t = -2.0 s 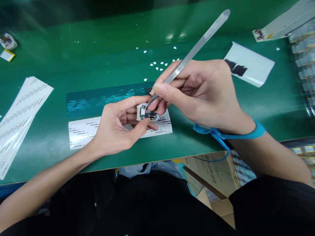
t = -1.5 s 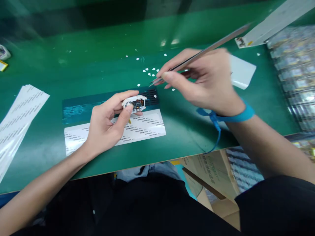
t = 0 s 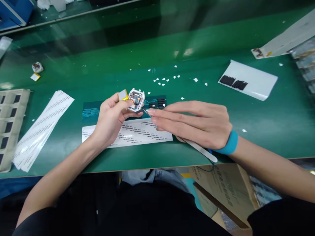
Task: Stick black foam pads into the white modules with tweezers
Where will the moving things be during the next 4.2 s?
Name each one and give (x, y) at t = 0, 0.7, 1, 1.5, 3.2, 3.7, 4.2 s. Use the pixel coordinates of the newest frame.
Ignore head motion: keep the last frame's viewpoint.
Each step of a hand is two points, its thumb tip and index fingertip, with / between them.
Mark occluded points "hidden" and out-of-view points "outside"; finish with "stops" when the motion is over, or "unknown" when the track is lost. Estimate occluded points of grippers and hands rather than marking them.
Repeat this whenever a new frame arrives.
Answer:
metal tweezers: (181, 138) (176, 136) (172, 136) (176, 132) hidden hidden hidden
white module with yellow battery: (136, 100) (132, 103) (134, 105) (138, 107) (98, 62) stops
white backing sheet with black foam strips: (248, 80) (248, 80) (248, 80) (248, 80) (248, 80) (242, 80) (194, 58)
left hand: (136, 100)/(135, 98) (138, 104)/(125, 108) (138, 107)/(126, 108) (145, 108)/(130, 112) unknown
right hand: (161, 125)/(151, 129) (159, 126)/(149, 123) (158, 127)/(146, 125) (159, 126)/(146, 125) unknown

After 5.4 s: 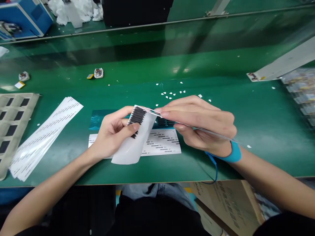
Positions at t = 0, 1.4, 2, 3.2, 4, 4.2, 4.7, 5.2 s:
metal tweezers: (190, 126) (200, 123) (193, 127) (187, 136) (170, 109) (169, 109) (169, 107) (172, 107)
white backing sheet with black foam strips: (135, 135) (141, 124) (146, 130) (146, 136) (108, 131) (120, 136) (130, 139) (130, 139)
left hand: (150, 129)/(149, 116) (138, 112)/(133, 101) (144, 120)/(143, 109) (148, 124)/(149, 116) (111, 103)/(106, 114) (131, 123)/(129, 130) (137, 124)/(146, 121) (137, 123)/(145, 124)
right hand: (172, 125)/(160, 114) (177, 119)/(167, 110) (170, 122)/(159, 117) (169, 124)/(158, 127) (157, 112)/(156, 121) (156, 112)/(155, 120) (158, 110)/(156, 119) (158, 112)/(159, 120)

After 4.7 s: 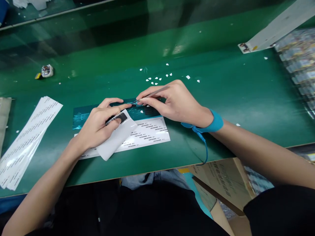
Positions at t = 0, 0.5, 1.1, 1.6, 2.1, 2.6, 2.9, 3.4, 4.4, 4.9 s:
metal tweezers: (153, 94) (155, 94) (154, 93) (154, 94) (154, 94) (158, 84) (172, 100) (164, 120) (148, 108) (150, 104)
white backing sheet with black foam strips: (116, 134) (117, 134) (117, 134) (118, 134) (119, 135) (120, 136) (120, 127) (121, 130) (103, 137) (115, 142)
left hand: (121, 118)/(132, 113) (122, 117)/(131, 117) (121, 116)/(132, 108) (120, 115)/(131, 106) (123, 118)/(131, 109) (123, 120)/(132, 113) (121, 114)/(119, 122) (122, 108)/(120, 117) (116, 118)/(108, 128) (121, 124)/(120, 131)
right hand: (141, 100)/(141, 109) (141, 102)/(144, 111) (141, 102)/(146, 112) (141, 100)/(144, 111) (141, 102)/(149, 113) (141, 89)/(144, 101) (157, 99)/(139, 102) (147, 120)/(127, 120) (138, 113)/(136, 117) (138, 110)/(140, 119)

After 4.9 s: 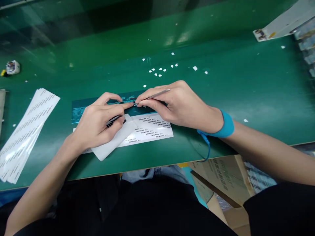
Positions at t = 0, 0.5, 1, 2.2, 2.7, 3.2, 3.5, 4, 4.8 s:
metal tweezers: (153, 97) (181, 73) (170, 118) (168, 119) (154, 107) (151, 107) (151, 105) (186, 105) (172, 116)
white backing sheet with black foam strips: (115, 138) (114, 131) (123, 123) (122, 123) (48, 93) (108, 133) (109, 135) (109, 124) (122, 123)
left hand: (121, 118)/(121, 126) (120, 110)/(120, 120) (120, 102)/(121, 111) (122, 102)/(123, 112) (10, 73)/(33, 85) (118, 120)/(119, 129) (118, 121)/(118, 129) (113, 99)/(109, 112) (121, 100)/(118, 118)
right hand: (140, 103)/(141, 113) (159, 76)/(143, 87) (147, 116)/(131, 114) (149, 112)/(129, 113) (142, 110)/(134, 110) (142, 109)/(133, 109) (142, 107)/(134, 108) (152, 101)/(135, 104) (145, 111)/(131, 112)

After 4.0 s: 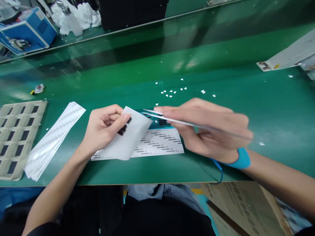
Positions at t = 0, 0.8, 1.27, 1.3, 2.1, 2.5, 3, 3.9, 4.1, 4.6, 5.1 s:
metal tweezers: (194, 125) (183, 133) (187, 117) (187, 114) (167, 105) (176, 93) (180, 140) (180, 129) (179, 129) (186, 142) (182, 116)
white backing sheet with black foam strips: (127, 134) (138, 135) (135, 140) (132, 139) (141, 141) (141, 141) (141, 127) (146, 140) (145, 140) (147, 138) (113, 115)
left hand: (133, 115)/(128, 125) (140, 116)/(135, 130) (141, 128)/(132, 130) (137, 126)/(129, 128) (141, 123)/(139, 129) (143, 122)/(143, 128) (135, 112)/(133, 123) (138, 117)/(132, 135) (138, 118)/(133, 136) (143, 125)/(151, 126) (106, 106)/(106, 110)
right hand: (166, 120)/(153, 121) (159, 127)/(148, 127) (167, 115)/(155, 117) (166, 113)/(155, 114) (158, 108)/(154, 114) (161, 99)/(161, 108) (161, 135)/(150, 135) (158, 129)/(146, 133) (157, 130)/(149, 131) (164, 135)/(151, 134) (162, 117)/(154, 117)

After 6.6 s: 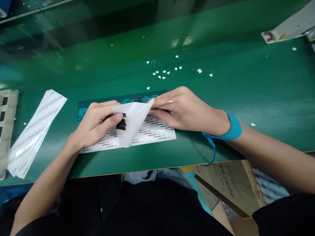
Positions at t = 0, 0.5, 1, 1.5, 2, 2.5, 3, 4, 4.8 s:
metal tweezers: (158, 106) (198, 75) (186, 122) (188, 132) (182, 135) (184, 131) (182, 133) (173, 82) (169, 84)
white backing sheet with black foam strips: (132, 121) (139, 122) (129, 119) (128, 123) (127, 124) (122, 128) (123, 131) (113, 100) (144, 126)
left hand: (127, 115)/(121, 126) (128, 114)/(122, 125) (130, 108)/(124, 113) (132, 111)/(124, 119) (129, 113)/(121, 123) (135, 119)/(120, 126) (136, 124)/(120, 128) (105, 89)/(102, 95) (139, 115)/(142, 114)
right hand: (146, 109)/(140, 113) (165, 86)/(152, 95) (158, 118)/(134, 113) (156, 121)/(138, 131) (153, 124)/(140, 127) (152, 125)/(141, 126) (152, 126)/(140, 126) (156, 91)/(156, 101) (156, 91)/(158, 101)

